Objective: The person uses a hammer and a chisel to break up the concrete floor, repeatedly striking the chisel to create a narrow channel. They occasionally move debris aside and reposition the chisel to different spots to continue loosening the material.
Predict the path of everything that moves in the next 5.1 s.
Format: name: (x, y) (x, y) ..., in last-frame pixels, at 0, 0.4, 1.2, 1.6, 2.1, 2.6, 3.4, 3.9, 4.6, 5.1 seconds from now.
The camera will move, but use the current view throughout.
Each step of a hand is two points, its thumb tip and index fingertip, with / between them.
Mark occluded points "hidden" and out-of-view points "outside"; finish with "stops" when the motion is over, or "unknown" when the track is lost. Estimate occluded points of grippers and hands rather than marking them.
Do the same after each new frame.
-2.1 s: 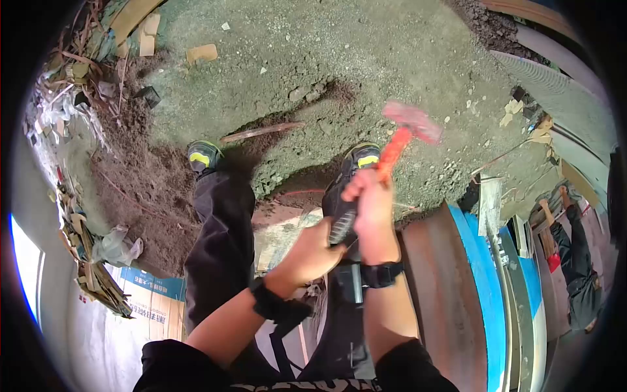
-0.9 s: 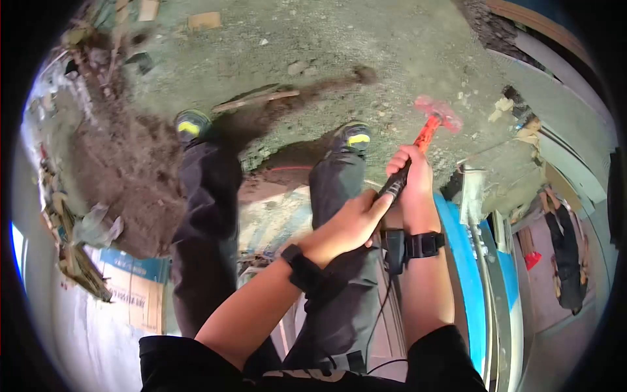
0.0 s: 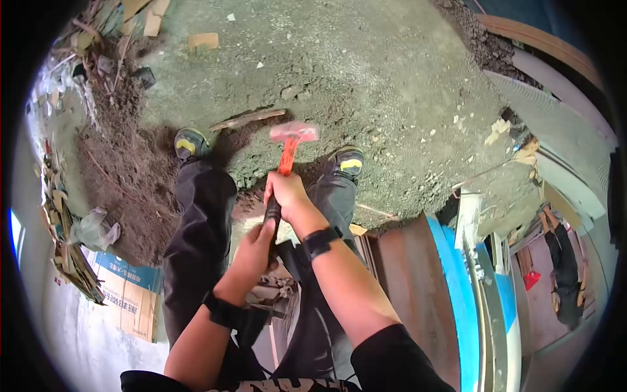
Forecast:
sledge hammer with red and black handle: (285, 164) (411, 164) (394, 145) (392, 132) (411, 129) (395, 121) (399, 122) (409, 123) (420, 124) (247, 110)
long rusty steel chisel: (249, 119) (249, 119) (249, 119) (249, 119) (200, 127) (113, 281) (135, 240) (133, 249) (130, 263) (143, 300)
left hand: (272, 222)/(278, 235) (382, 206)/(369, 223) (263, 162)/(250, 163) (266, 123)/(260, 115) (268, 116)/(264, 113) (157, 204)/(160, 214) (128, 230)/(141, 233) unknown
right hand: (266, 176)/(267, 181) (393, 160)/(395, 166) (373, 164)/(376, 165) (406, 188)/(416, 163) (439, 179)/(442, 162) (442, 149)/(437, 122) (449, 150)/(446, 127) unknown

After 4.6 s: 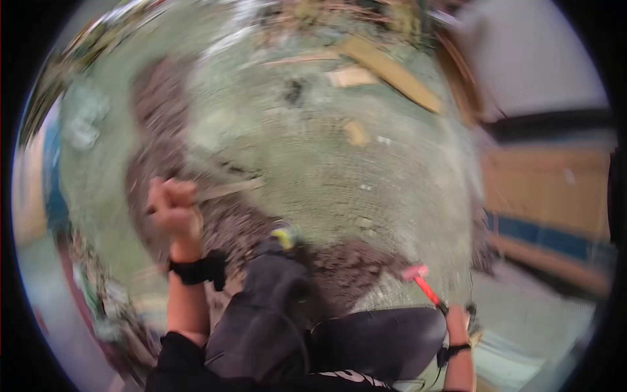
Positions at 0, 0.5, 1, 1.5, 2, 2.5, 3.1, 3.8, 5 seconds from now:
sledge hammer with red and black handle: (429, 292) (389, 212) (249, 188) (247, 186) (240, 180) (332, 230) (255, 175) (375, 251) (359, 242)
long rusty steel chisel: (204, 195) (170, 223) (167, 224) (166, 220) (166, 221) (169, 217) (168, 210) (167, 201) (173, 204)
left hand: (156, 184)/(171, 198) (122, 220)/(139, 234) (123, 223)/(139, 235) (125, 216)/(139, 230) (125, 220)/(142, 233) (132, 215)/(149, 229) unknown
right hand: (443, 312)/(448, 313) (410, 249)/(420, 240) (260, 200)/(280, 211) (253, 207)/(267, 218) (250, 210)/(266, 207) (343, 255)/(352, 249) (271, 208)/(281, 200) (402, 269)/(407, 259) (383, 266)/(388, 255)

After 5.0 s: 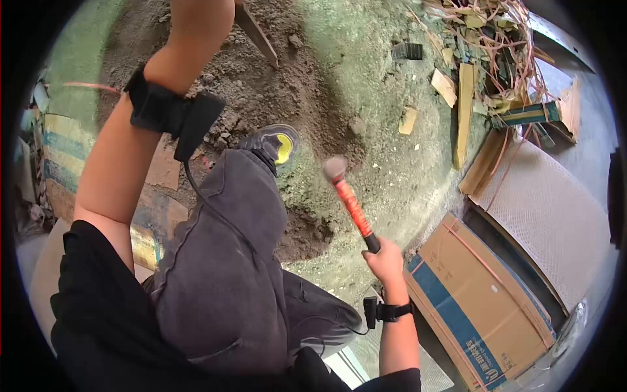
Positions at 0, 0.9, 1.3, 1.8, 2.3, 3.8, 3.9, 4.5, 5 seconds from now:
sledge hammer with red and black handle: (357, 215) (362, 228) (362, 59) (345, 176) hidden (336, 204) (331, 204) (332, 219) (342, 212)
long rusty steel chisel: (238, 15) outside outside (278, 2) hidden (408, 74) (411, 109) (367, 189) (327, 176)
right hand: (366, 251)/(373, 243) (380, 260)/(386, 254) (358, 103)/(373, 113) (353, 213)/(354, 213) unknown

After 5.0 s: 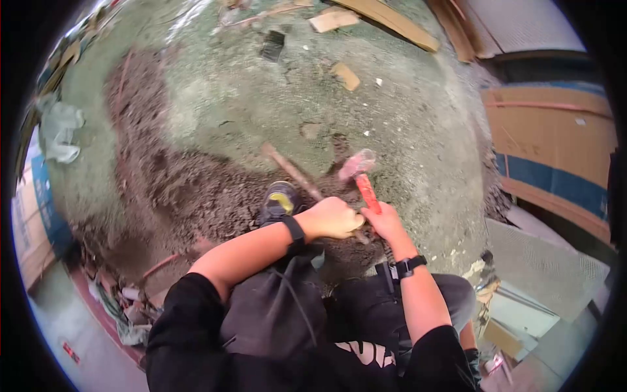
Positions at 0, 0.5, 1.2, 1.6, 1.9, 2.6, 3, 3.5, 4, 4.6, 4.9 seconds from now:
sledge hammer with red and black handle: (370, 198) (369, 199) (340, 169) (248, 148) (251, 143) (362, 197) (375, 203) (369, 179) (376, 180) (406, 200) (395, 214)
long rusty steel chisel: (315, 193) (298, 174) (294, 199) (311, 210) (307, 209) (309, 212) (314, 212) (324, 219) (323, 208) (269, 175) (291, 174)
left hand: (350, 231)/(347, 223) (332, 197)/(327, 192) (328, 247)/(327, 240) (333, 267)/(335, 260) (332, 268)/(333, 261) (331, 263)/(341, 262) (334, 265)/(340, 256) (340, 270)/(354, 264) (343, 242)/(326, 237) (318, 206)/(312, 199) (335, 203)/(332, 195)
right hand: (363, 210)/(369, 214) (359, 210)/(366, 217) (334, 188)/(345, 185) (252, 159)/(266, 149) (258, 171)/(270, 158) (362, 229)/(368, 218) (358, 218)/(356, 221) (378, 164)/(369, 174) (386, 166)/(382, 160) (397, 182)/(418, 153) (387, 193)/(389, 197)

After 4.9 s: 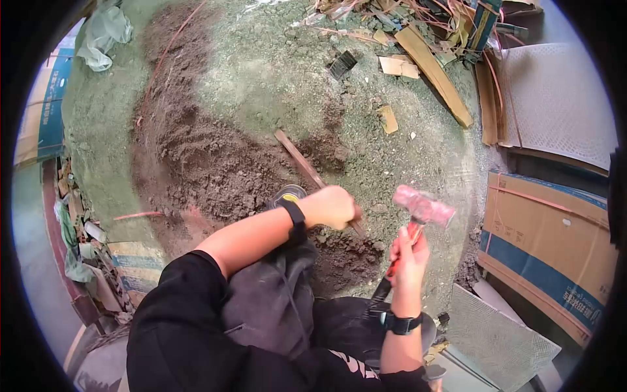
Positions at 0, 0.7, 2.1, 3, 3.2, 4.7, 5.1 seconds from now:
sledge hammer with red and black handle: (404, 247) (391, 272) (382, 260) (389, 270) (375, 253) (391, 258) (372, 255)
long rusty steel chisel: (319, 183) (315, 185) (329, 166) (324, 170) (325, 171) (322, 163) (323, 164)
left hand: (348, 223)/(348, 215) (337, 225)/(338, 218) (347, 195)/(349, 192) (340, 201)/(344, 197) (339, 199)/(343, 195) (349, 197)/(345, 186) (348, 196)/(345, 186)
right hand: (403, 229)/(403, 232) (400, 251)/(396, 258) (370, 250)/(376, 246) (379, 253)/(381, 253) (370, 248)/(371, 247) (382, 247)/(385, 249) (363, 244)/(367, 246)

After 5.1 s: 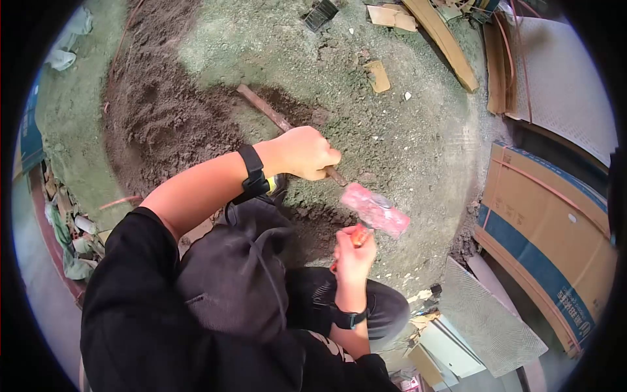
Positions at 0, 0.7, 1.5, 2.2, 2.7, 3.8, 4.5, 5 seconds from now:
sledge hammer with red and black handle: (353, 244) (371, 253) (352, 239) (357, 249) (346, 258) (355, 263) (352, 260) (350, 259)
long rusty steel chisel: (293, 134) (294, 131) (292, 135) (295, 149) (341, 199) (375, 249) (353, 254) (335, 247)
left hand: (324, 172)/(320, 160) (329, 169)/(325, 158) (326, 175)/(323, 167) (324, 192)/(322, 184) (365, 246)/(364, 237) (373, 289)/(378, 283) (342, 294)/(347, 289) (323, 287)/(332, 281)
right hand: (343, 230)/(347, 233) (364, 232)/(372, 233) (352, 221)/(360, 223) (362, 229)/(368, 231) (363, 231)/(360, 232) (365, 250)/(364, 248) (365, 243)/(362, 248) (362, 243)/(359, 248)

